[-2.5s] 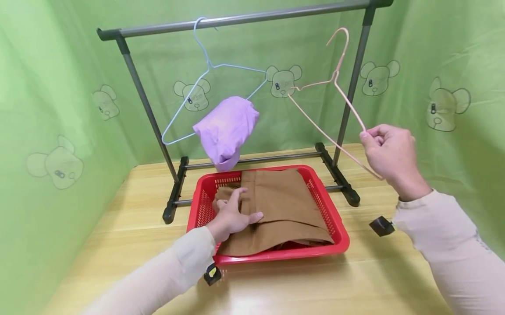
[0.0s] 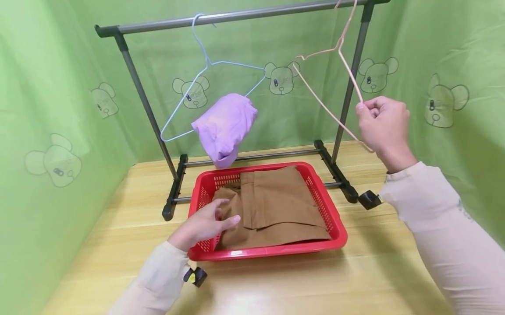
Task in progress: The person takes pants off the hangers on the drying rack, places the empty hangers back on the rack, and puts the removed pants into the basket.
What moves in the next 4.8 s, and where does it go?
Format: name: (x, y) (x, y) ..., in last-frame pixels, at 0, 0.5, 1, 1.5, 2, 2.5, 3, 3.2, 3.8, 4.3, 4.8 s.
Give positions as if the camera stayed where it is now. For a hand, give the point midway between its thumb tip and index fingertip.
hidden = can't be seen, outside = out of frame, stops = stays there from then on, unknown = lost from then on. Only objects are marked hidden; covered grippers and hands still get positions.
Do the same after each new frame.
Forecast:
left hand: (247, 208) (214, 206) (209, 212) (209, 213) (208, 213) (207, 213) (209, 212) (209, 212) (209, 212) (202, 198) (175, 153)
right hand: (369, 107) (366, 96) (363, 95) (364, 100) (370, 114) (378, 143) (366, 178) (359, 186) (338, 196) stops

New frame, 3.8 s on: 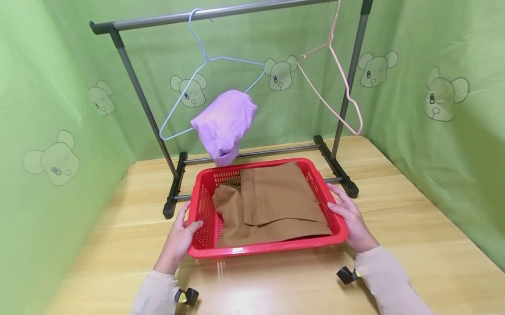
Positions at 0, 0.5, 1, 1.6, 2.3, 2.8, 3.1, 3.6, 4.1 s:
left hand: (209, 210) (202, 196) (174, 151) (176, 116) (185, 119) (195, 120) (194, 120) (189, 116) (185, 113)

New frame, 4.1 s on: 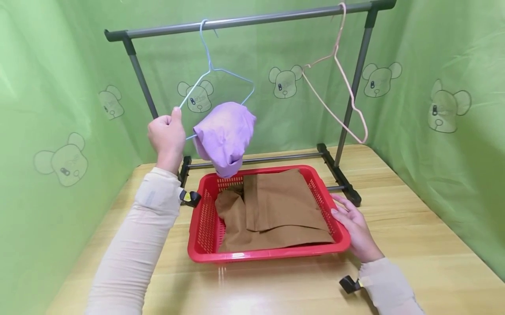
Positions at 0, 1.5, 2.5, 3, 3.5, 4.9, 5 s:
blue wire hanger: (211, 95) (205, 83) (212, 92) (213, 97) (215, 100) (222, 104) (222, 104)
purple pants: (226, 137) (221, 128) (227, 137) (227, 142) (230, 145) (234, 149) (234, 151)
left hand: (192, 118) (183, 108) (188, 117) (188, 122) (190, 124) (197, 126) (197, 127)
right hand: (342, 200) (341, 200) (348, 191) (340, 171) (315, 153) (257, 144) (256, 145)

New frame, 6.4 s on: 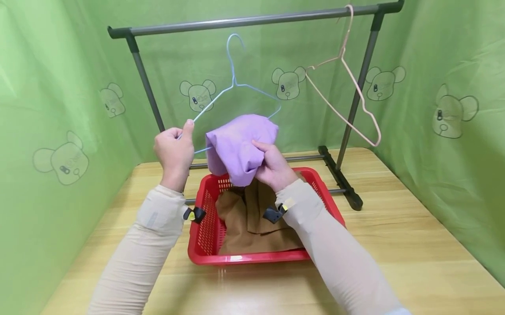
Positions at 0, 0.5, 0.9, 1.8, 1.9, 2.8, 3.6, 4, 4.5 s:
blue wire hanger: (232, 109) (234, 110) (234, 111) (235, 107) (235, 107) (231, 104) (223, 103) (218, 107) (215, 117)
purple pants: (241, 147) (241, 145) (240, 144) (240, 138) (241, 137) (241, 135) (242, 130) (245, 128) (252, 129)
left hand: (205, 131) (207, 133) (208, 134) (210, 136) (209, 136) (206, 137) (205, 139) (201, 140) (199, 139)
right hand: (262, 140) (263, 139) (261, 138) (261, 134) (261, 133) (263, 130) (267, 126) (271, 124) (279, 124)

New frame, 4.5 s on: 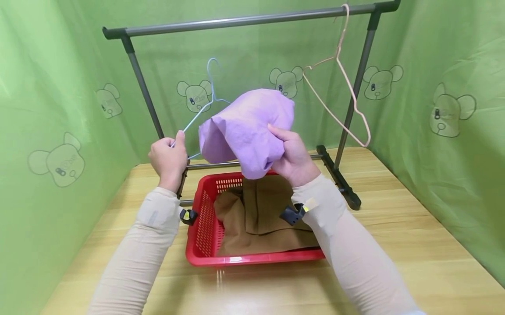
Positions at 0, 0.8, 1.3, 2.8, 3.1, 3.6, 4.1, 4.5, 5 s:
purple pants: (249, 129) (251, 138) (247, 146) (236, 175) (236, 180) (241, 184) (249, 187) (255, 192) (259, 198)
right hand: (276, 124) (278, 131) (276, 138) (265, 161) (267, 165) (279, 170) (287, 174) (296, 184) (299, 193)

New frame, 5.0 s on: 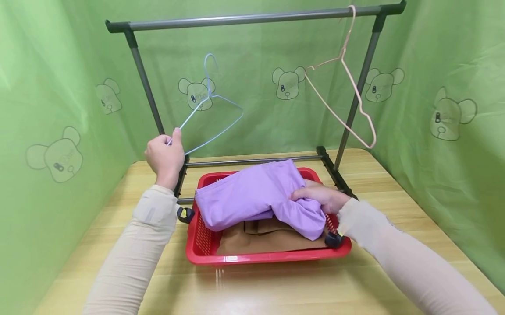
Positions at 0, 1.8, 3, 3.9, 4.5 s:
blue wire hanger: (208, 118) (210, 117) (212, 105) (203, 91) hidden
purple pants: (260, 198) (258, 209) (262, 207) stops
left hand: (192, 137) (193, 135) (194, 130) (185, 122) unknown
right hand: (301, 193) (300, 205) (304, 194) (318, 187) unknown

